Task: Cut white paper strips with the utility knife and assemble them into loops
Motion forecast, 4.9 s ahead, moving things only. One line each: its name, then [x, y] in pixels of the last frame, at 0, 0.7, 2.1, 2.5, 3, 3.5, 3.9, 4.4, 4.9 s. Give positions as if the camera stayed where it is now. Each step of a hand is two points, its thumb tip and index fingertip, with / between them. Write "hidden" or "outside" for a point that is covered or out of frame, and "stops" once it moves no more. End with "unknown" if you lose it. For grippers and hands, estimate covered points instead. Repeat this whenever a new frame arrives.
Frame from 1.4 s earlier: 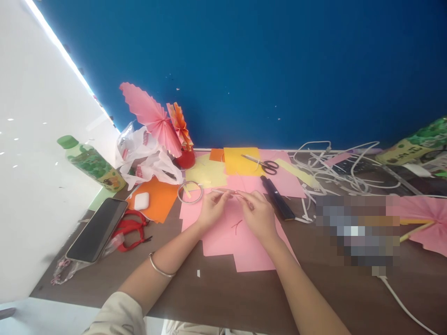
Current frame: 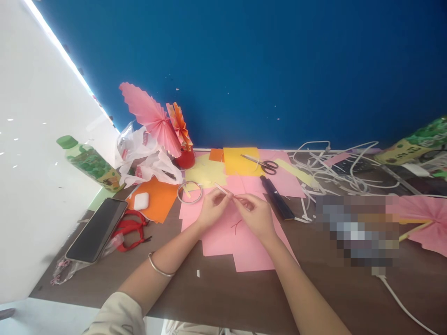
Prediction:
left hand: [231, 194]/[234, 199] [231, 194]/[233, 192] [227, 189]/[234, 192] [229, 190]/[233, 193] [232, 192]/[231, 197] [228, 190]/[227, 197] [229, 190]/[228, 197] [228, 189]/[228, 196] [230, 192]/[225, 188]

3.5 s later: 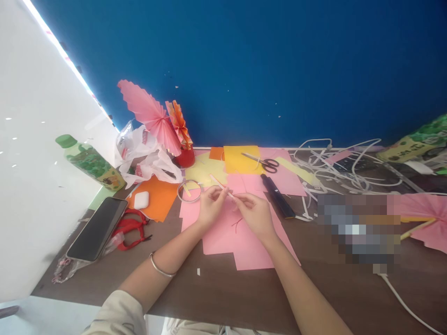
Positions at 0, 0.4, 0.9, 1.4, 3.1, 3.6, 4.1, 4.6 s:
thin rolled pink paper stick: [229, 192] [229, 192] [228, 192] [225, 190] hidden [233, 187] [226, 182] [226, 180]
left hand: [228, 188]/[227, 196] [229, 188]/[229, 195] [229, 188]/[228, 195] [230, 190]/[226, 187] unknown
right hand: [233, 198]/[232, 198] [233, 198]/[233, 195] [233, 198]/[232, 198] [234, 199]/[234, 202] [206, 181]/[202, 180] [201, 182]/[201, 183] [217, 182]/[219, 184] [234, 198]/[237, 202]

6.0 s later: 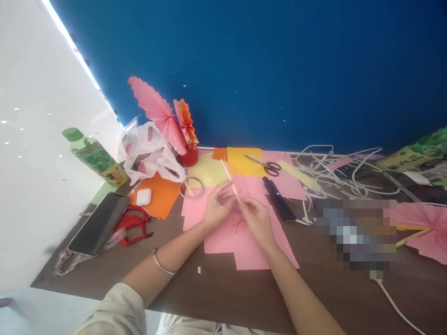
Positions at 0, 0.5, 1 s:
thin rolled pink paper stick: [232, 184] [258, 188] [251, 191]
left hand: [238, 196]/[233, 183] [217, 191]/[219, 184] [210, 199]/[217, 194]
right hand: [238, 199]/[236, 204] [259, 196]/[259, 195] [259, 198]/[254, 198]

